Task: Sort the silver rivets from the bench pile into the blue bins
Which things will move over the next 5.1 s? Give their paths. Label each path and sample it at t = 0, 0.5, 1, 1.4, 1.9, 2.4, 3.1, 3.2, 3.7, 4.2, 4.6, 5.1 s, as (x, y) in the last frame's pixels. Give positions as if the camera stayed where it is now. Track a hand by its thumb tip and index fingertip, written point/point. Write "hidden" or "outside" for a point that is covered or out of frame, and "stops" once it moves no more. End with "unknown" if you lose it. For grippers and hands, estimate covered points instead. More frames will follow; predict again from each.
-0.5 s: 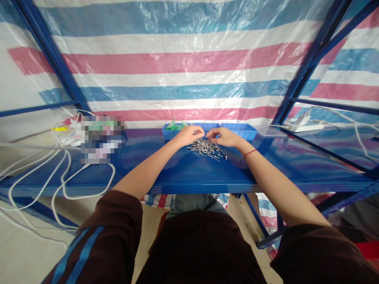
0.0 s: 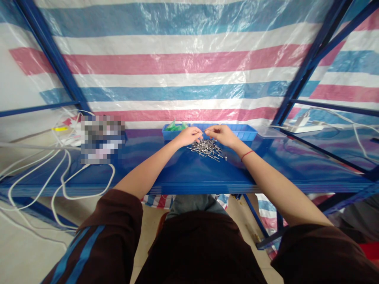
silver rivet: (205, 132) (205, 131) (221, 122) (228, 120) hidden hidden hidden hidden hidden hidden hidden hidden
left hand: (201, 134)/(203, 136) (203, 134)/(204, 134) (202, 137)/(203, 135) (198, 157)/(203, 155) (206, 135)/(208, 136) (204, 137)/(203, 138) (206, 136)/(205, 138) (206, 134)/(206, 135) (205, 131)/(204, 131) (202, 145)/(205, 145) (204, 143)/(205, 144) (209, 135)/(208, 134)
right hand: (205, 132)/(205, 135) (205, 131)/(205, 133) (221, 124)/(220, 129) (228, 121)/(228, 130) (208, 141)/(206, 141) (208, 133)/(208, 134) (205, 133)/(206, 133) (206, 132)/(206, 132) (207, 132)/(207, 134) (231, 113)/(228, 122) (212, 133)/(212, 135) (204, 140)/(205, 142)

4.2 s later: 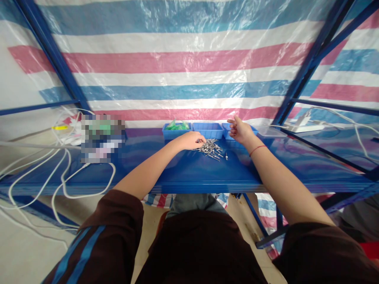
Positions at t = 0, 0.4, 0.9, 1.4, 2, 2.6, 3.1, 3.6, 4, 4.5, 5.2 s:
silver rivet: hidden hidden (210, 132) (209, 131) (222, 119) hidden hidden hidden hidden hidden hidden
silver rivet: hidden hidden hidden hidden hidden hidden (207, 134) (208, 132) (209, 132) (207, 128) (230, 119)
left hand: (202, 144)/(206, 145) (205, 142)/(206, 143) (209, 134)/(209, 133) (207, 133)/(208, 133) (202, 139)/(203, 140) (202, 142)/(202, 144) (205, 133)/(206, 134) (207, 135)/(207, 134) (206, 134)/(207, 133) (203, 133)/(203, 133) (202, 146)/(203, 147)
right hand: (232, 113)/(228, 121) (212, 132)/(212, 134) (204, 139)/(205, 141) (206, 135)/(209, 135) (220, 121)/(223, 127) (219, 129)/(218, 131) (204, 140)/(204, 142) (205, 139)/(205, 140) (205, 138)/(206, 139) (207, 128)/(209, 133) (228, 121)/(228, 121)

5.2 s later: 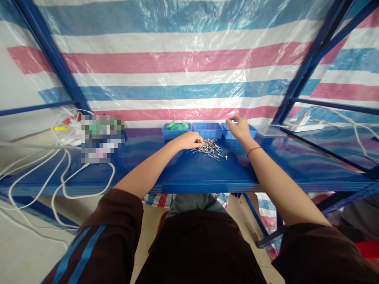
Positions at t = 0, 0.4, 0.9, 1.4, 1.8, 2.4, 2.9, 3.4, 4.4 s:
silver rivet: hidden hidden (208, 130) (207, 129) (206, 125) (206, 125) (206, 127) (241, 120) hidden
left hand: (201, 146)/(202, 147) (206, 133)/(207, 133) (208, 131)/(208, 130) (206, 129)/(207, 129) (202, 127)/(204, 127) (203, 129)/(204, 128) (203, 129)/(203, 126) (204, 145)/(206, 145) (219, 154)/(219, 152)
right hand: (227, 121)/(227, 121) (202, 141)/(203, 142) (203, 137)/(202, 138) (204, 133)/(205, 133) (207, 127)/(209, 127) (207, 127)/(208, 127) (209, 129)/(208, 130) (239, 121)/(241, 117) (220, 126)/(221, 121)

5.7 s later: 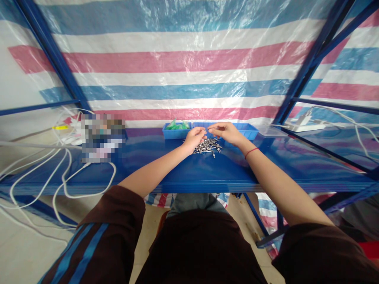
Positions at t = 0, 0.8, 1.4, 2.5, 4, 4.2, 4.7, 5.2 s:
silver rivet: (207, 130) (209, 127) (220, 125) hidden hidden hidden hidden hidden
silver rivet: hidden hidden hidden (211, 135) (214, 128) (233, 120) hidden hidden
left hand: (204, 131)/(206, 131) (209, 129)/(210, 130) (211, 136)/(212, 132) (210, 134)/(209, 131) (206, 134)/(207, 131) (206, 140)/(206, 138) stops
right hand: (208, 132)/(207, 131) (208, 130)/(208, 129) (217, 126)/(220, 128) (209, 140)/(209, 141) (214, 127)/(217, 133) (233, 118)/(231, 123) (220, 125)/(219, 128) (209, 141)/(208, 142)

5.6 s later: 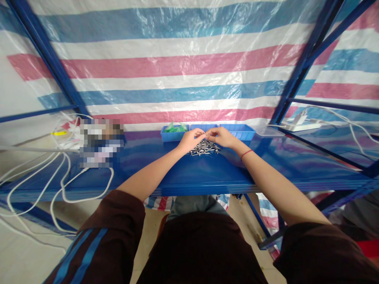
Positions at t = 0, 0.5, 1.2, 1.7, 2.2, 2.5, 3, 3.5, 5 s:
silver rivet: (205, 135) (207, 133) (206, 131) (235, 119) hidden hidden hidden hidden hidden
left hand: (205, 136)/(204, 134) (205, 134)/(206, 134) (202, 132)/(203, 133) (200, 140)/(203, 141) (201, 144)/(201, 146) (199, 141)/(200, 145) (202, 131)/(204, 134) (204, 132)/(207, 135) (205, 146)/(207, 147)
right hand: (204, 137)/(205, 139) (206, 138)/(206, 139) (208, 132)/(207, 134) (232, 119)/(231, 125) (222, 126)/(222, 127) (216, 131)/(215, 133) (204, 134)/(204, 134) (204, 131)/(206, 131) (216, 127)/(215, 130)

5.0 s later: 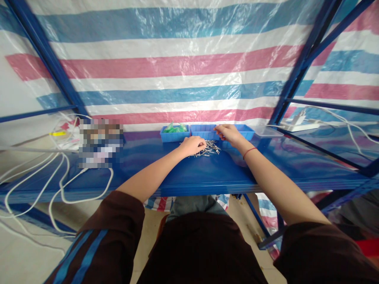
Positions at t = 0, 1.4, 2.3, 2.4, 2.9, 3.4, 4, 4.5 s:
silver rivet: hidden (205, 136) (211, 126) (224, 119) hidden hidden hidden hidden
silver rivet: hidden hidden hidden hidden hidden (209, 142) (206, 133) (205, 132)
left hand: (205, 146)/(206, 147) (204, 135)/(206, 135) (202, 133)/(202, 132) (202, 136)/(203, 134) (203, 143)/(204, 145) (204, 145)/(205, 142) (205, 139)/(205, 142) (202, 130)/(202, 131)
right hand: (215, 128)/(215, 131) (203, 143)/(202, 143) (210, 123)/(213, 131) (222, 116)/(222, 125) (212, 144)/(216, 145) (209, 145)/(210, 145) (205, 132)/(207, 132) (205, 135)/(207, 137)

